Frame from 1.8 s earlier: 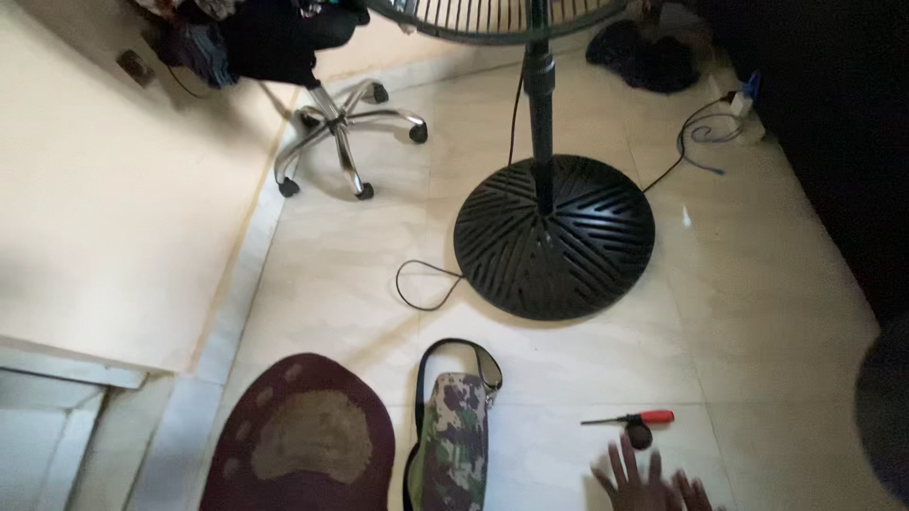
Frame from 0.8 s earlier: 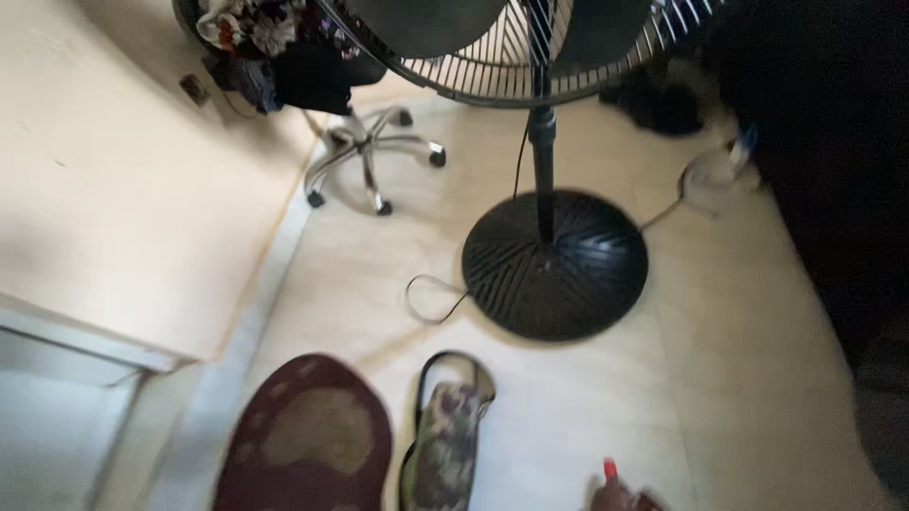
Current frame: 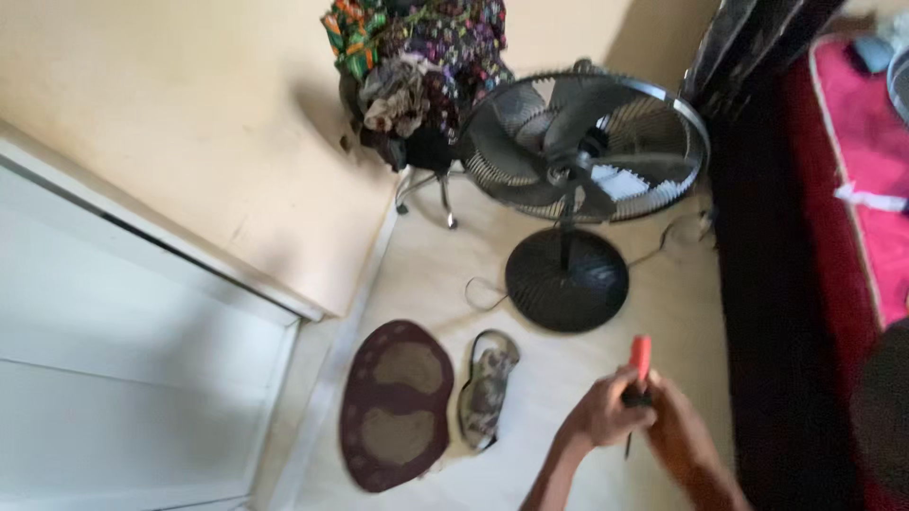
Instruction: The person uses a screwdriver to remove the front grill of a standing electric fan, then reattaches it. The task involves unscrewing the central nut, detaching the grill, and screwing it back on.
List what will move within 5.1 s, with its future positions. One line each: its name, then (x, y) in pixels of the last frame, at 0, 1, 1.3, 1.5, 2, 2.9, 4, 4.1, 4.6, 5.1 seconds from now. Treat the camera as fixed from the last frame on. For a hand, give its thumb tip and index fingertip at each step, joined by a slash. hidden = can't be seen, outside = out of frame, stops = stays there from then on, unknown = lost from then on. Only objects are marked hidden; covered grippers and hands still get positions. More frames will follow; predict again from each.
red-handled screwdriver: (638, 380) (501, 279) (492, 264) (494, 268) (517, 281) (590, 162) (508, 164) (504, 167) (500, 180) (572, 164)
round black fan nut: (635, 397) (501, 300) (490, 285) (493, 291) (511, 302) (588, 191) (512, 193) (506, 197) (504, 210) (578, 192)
black fan blade rotor: (565, 170) (565, 170) (565, 170) (565, 170) (565, 170) (565, 170) (578, 132) (572, 136) (576, 128) (567, 136)
left hand: (656, 411)/(636, 398) (511, 308)/(513, 294) (504, 290)/(507, 285) (507, 290)/(509, 285) (529, 301)/(529, 300) (617, 187)/(606, 185) (531, 187)/(521, 188) (525, 195)/(515, 195) (525, 203)/(511, 205) (601, 189)/(586, 190)
right hand: (640, 390)/(627, 378) (522, 294)/(508, 295) (510, 281)/(497, 281) (509, 282)/(496, 285) (530, 294)/(515, 299) (603, 176)/(602, 165) (600, 127)/(604, 74) (598, 137)/(602, 85) (602, 156)/(608, 102) (632, 182)/(637, 131)

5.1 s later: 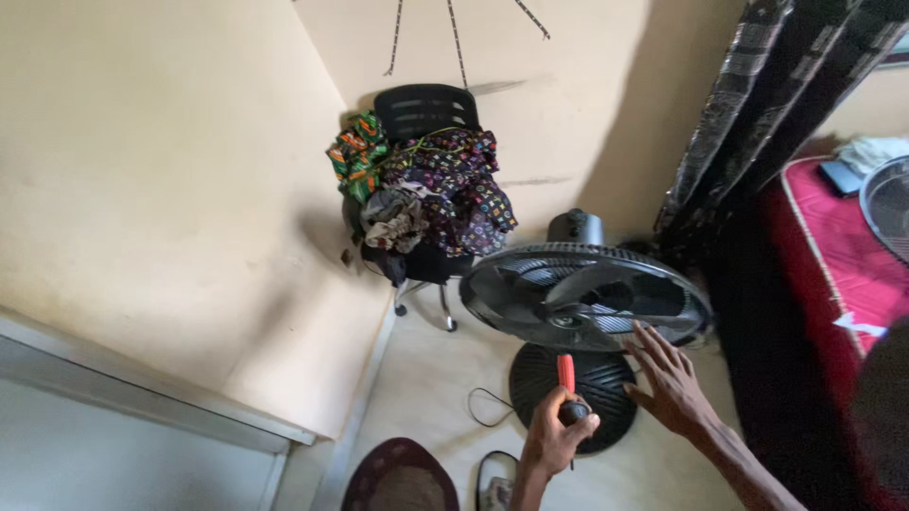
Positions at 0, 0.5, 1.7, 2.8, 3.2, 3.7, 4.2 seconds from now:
red-handled screwdriver: (567, 387) (590, 382) (607, 349) (591, 424) (601, 413) (576, 425) (555, 410)
round black fan nut: (574, 413) (596, 408) (616, 369) (598, 446) (608, 434) (584, 451) (567, 439)
left hand: (597, 419)/(582, 412) (619, 411)/(603, 406) (641, 376)/(619, 373) (618, 452)/(599, 448) (633, 445)/(613, 438) (613, 460)/(590, 445) (594, 450)/(575, 432)
right hand: (628, 387)/(629, 336) (739, 431)/(733, 383) (677, 366)/(671, 324) (753, 361)/(753, 319) (791, 433)/(784, 384) (658, 478)/(646, 427) (610, 439)/(585, 408)

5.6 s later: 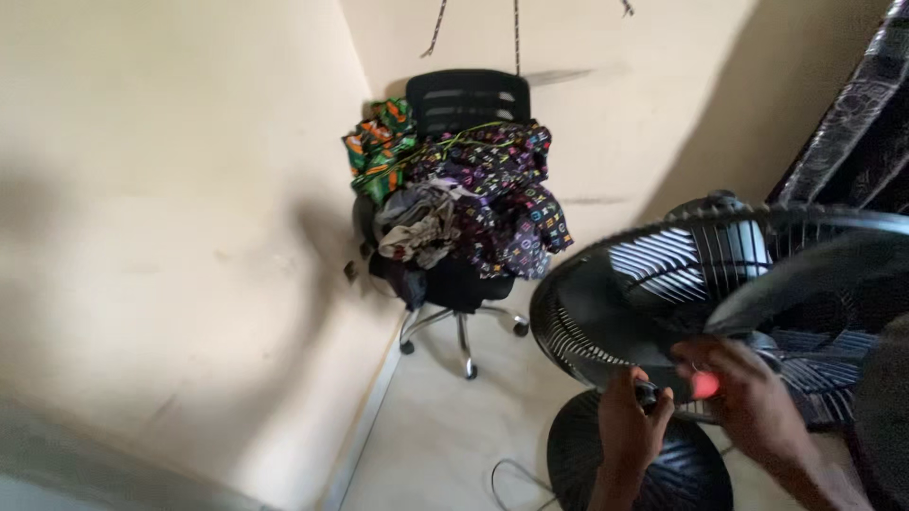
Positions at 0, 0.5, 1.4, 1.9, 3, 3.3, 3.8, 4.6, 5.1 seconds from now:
red-handled screwdriver: (702, 385) (670, 410) (705, 402) (725, 396) (772, 394) (756, 391) (767, 389) (749, 382) (758, 372)
round black fan nut: (646, 395) (657, 387) (679, 398) (704, 390) (698, 400) (706, 394) (696, 395) (700, 392) (706, 398)
black fan blade rotor: (739, 348) (719, 354) (702, 381) (711, 368) (698, 357) (702, 357) (697, 356) (706, 360) (709, 348)
left hand: (672, 390)/(643, 372) (666, 381)/(665, 378) (697, 417)/(674, 387) (709, 431)/(688, 382) (717, 416)/(703, 393) (720, 406)/(697, 387) (711, 410)/(710, 399) (711, 406)/(699, 390) (714, 408)/(715, 391)
right hand: (699, 391)/(683, 353) (680, 410)/(657, 379) (718, 413)/(710, 391) (724, 412)/(726, 389) (748, 391)/(741, 388) (736, 394)/(728, 386) (743, 377)/(738, 383) (720, 376)/(721, 390) (733, 369)/(746, 366)

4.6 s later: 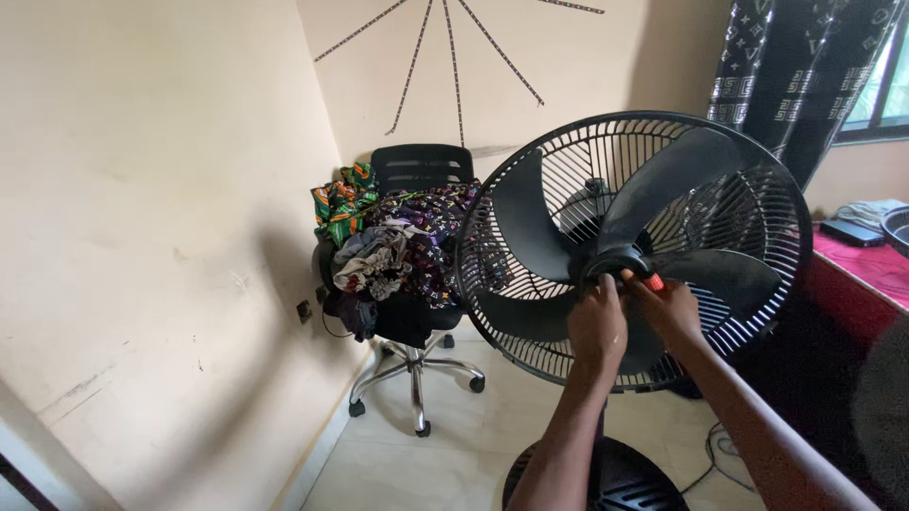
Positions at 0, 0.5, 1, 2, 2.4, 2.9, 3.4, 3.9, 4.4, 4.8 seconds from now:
red-handled screwdriver: (655, 284) (661, 275) (655, 254) (656, 263) (655, 269) stops
round black fan nut: (608, 282) (608, 272) (608, 257) (606, 264) (602, 267) (606, 271) (612, 275) (607, 272) (608, 276) (597, 276)
black fan blade rotor: (615, 270) (618, 262) (613, 251) (608, 256) (606, 258) (612, 260) (615, 259) (613, 265) (609, 264) (605, 265)
left hand: (619, 294)/(607, 282) (616, 281)/(614, 262) (612, 272)/(615, 251) (612, 268)/(620, 246) (614, 266)/(597, 286) (616, 276)/(595, 267) (622, 282)/(608, 264) (626, 285)/(616, 271) (624, 285)/(611, 274) (614, 287)/(600, 272)
right hand: (629, 279)/(635, 303) (639, 274)/(653, 276) (629, 254)/(651, 257) (633, 264)/(647, 271) (625, 263)/(643, 286) (623, 272)/(646, 278) (625, 271)/(656, 277) (632, 276)/(644, 289) (631, 275)/(638, 284) (627, 272)/(640, 293)

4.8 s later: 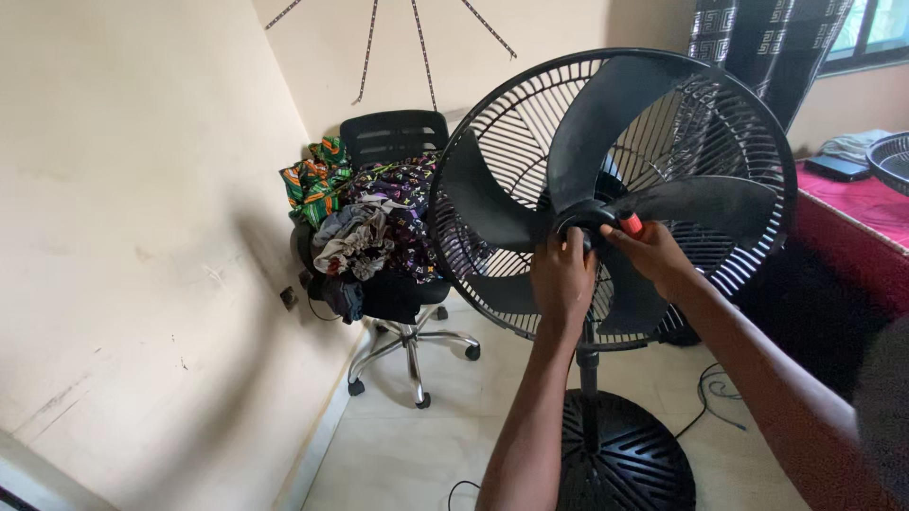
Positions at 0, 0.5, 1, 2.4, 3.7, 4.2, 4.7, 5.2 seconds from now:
left hand: (592, 248)/(576, 235) (596, 241)/(581, 227) (591, 224)/(572, 247) (583, 232)/(570, 257) (593, 241)/(576, 243) (592, 237)/(575, 227) (594, 246)/(568, 242) (594, 242)/(566, 240)

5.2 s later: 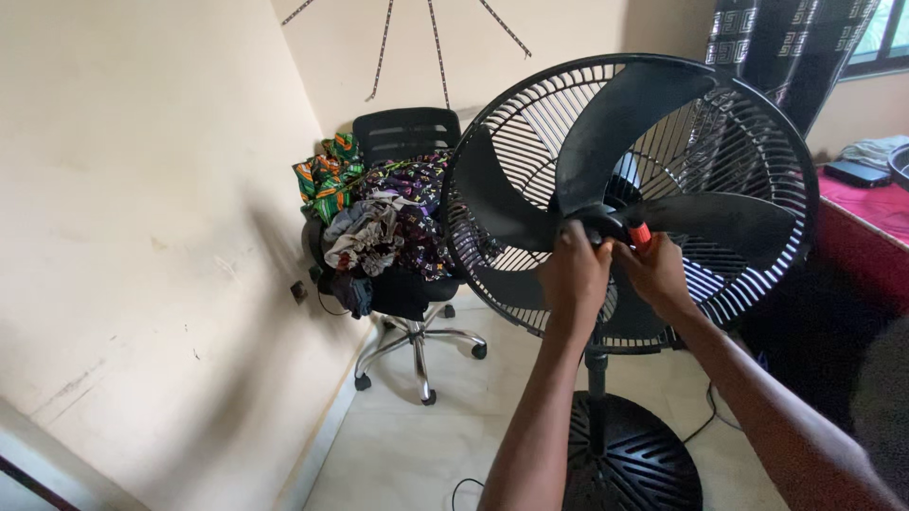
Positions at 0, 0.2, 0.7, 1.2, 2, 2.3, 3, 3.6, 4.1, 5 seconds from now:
left hand: (605, 241)/(576, 238) (602, 236)/(580, 241) (599, 240)/(581, 242) (595, 238)/(579, 254) (606, 242)/(591, 235) (592, 231)/(586, 263) (607, 229)/(604, 228) (602, 245)/(594, 240) (600, 245)/(589, 238) (608, 242)/(598, 231)

